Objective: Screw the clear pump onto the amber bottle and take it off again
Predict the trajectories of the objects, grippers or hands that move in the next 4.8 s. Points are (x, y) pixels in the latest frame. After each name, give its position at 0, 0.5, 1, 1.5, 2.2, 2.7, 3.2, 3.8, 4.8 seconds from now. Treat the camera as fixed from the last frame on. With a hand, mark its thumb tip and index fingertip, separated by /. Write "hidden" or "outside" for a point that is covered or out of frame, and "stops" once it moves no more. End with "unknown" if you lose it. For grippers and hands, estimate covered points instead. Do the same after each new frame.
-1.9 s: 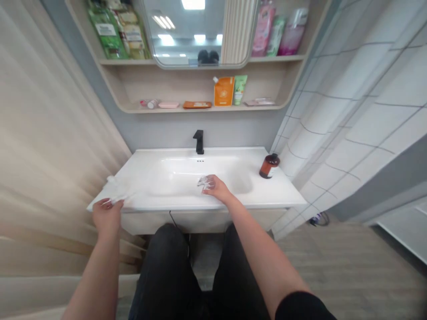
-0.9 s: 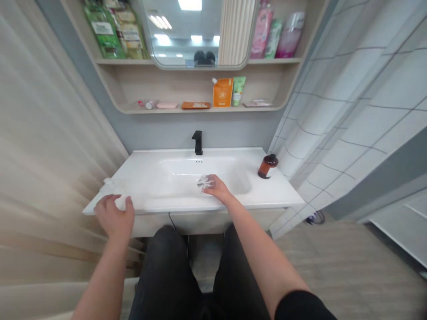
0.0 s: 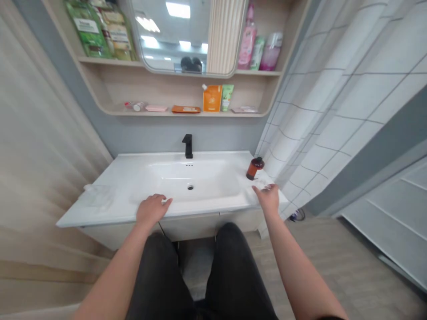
amber bottle: (254, 169) (254, 169) (251, 169) (217, 181) (191, 216) (189, 222) (186, 221) (183, 215) (171, 182)
black bottle cap: (260, 159) (260, 159) hidden hidden (196, 202) (191, 209) (187, 208) (207, 182) (279, 185)
left hand: (170, 199)/(167, 201) (170, 199)/(165, 202) (170, 199)/(165, 204) (175, 201)/(174, 192) (202, 221)/(188, 198) (200, 227)/(186, 205) (197, 226)/(184, 204) (194, 223)/(182, 203) (180, 188)/(169, 176)
right hand: (254, 186)/(269, 185) (268, 169)/(272, 168) (249, 166)/(252, 161) (218, 183)/(216, 170) (185, 214)/(193, 200) (186, 215)/(192, 210) (189, 217)/(182, 211) (205, 186)/(200, 183) (272, 187)/(273, 180)

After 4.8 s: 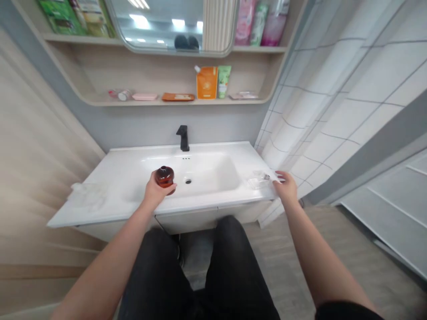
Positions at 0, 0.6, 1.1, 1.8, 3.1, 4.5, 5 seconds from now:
amber bottle: (165, 178) (166, 177) (167, 176) (174, 180) stops
black bottle cap: (280, 177) (266, 177) stops
clear square bottle: (259, 180) (231, 174) (191, 179) (190, 181) stops
left hand: (175, 184)/(163, 171) (175, 183)/(163, 169) (175, 183)/(164, 170) (175, 187)/(174, 174) stops
right hand: (272, 180)/(274, 172) (222, 179)/(232, 163) (192, 186)/(195, 172) (190, 190)/(191, 175) stops

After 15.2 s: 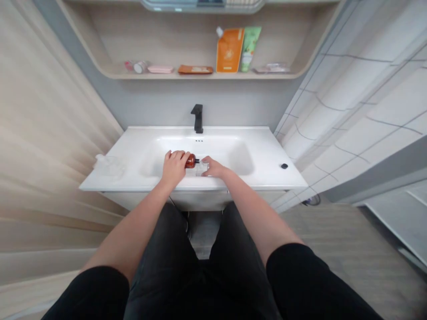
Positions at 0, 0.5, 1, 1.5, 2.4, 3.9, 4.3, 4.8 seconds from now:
clear square bottle: (202, 167) (202, 168) (202, 167) (203, 167) (202, 168) (202, 167) (204, 163) (229, 153)
left hand: (185, 163)/(192, 154) (184, 163)/(191, 154) (185, 163)/(192, 155) (185, 163)/(192, 155) (185, 163)/(191, 155) (186, 164)/(190, 153) (187, 165)/(182, 152) (186, 165)/(183, 155)
right hand: (203, 176)/(202, 162) (203, 176)/(202, 162) (203, 176)/(201, 161) (203, 176)/(202, 162) (203, 176)/(202, 162) (203, 176)/(202, 162) (203, 172)/(205, 158) (228, 159)/(231, 146)

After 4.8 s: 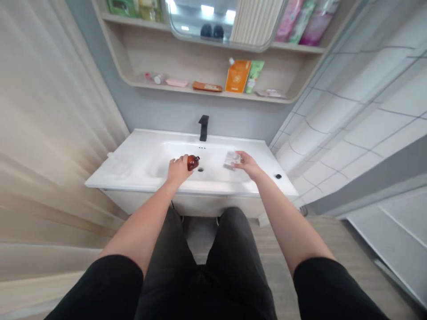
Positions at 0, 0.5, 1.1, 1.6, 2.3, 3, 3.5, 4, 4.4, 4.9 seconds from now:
clear square bottle: (232, 161) (273, 144) (253, 154) (221, 165) (206, 171) stops
left hand: (191, 169)/(189, 160) (193, 170)/(188, 159) (193, 170)/(188, 159) (193, 170)/(190, 155) (189, 168)/(195, 157) (190, 167)/(197, 157) stops
right hand: (231, 166)/(234, 155) (273, 148)/(276, 136) (252, 159)/(253, 147) (220, 170)/(221, 159) (206, 178)/(205, 167) stops

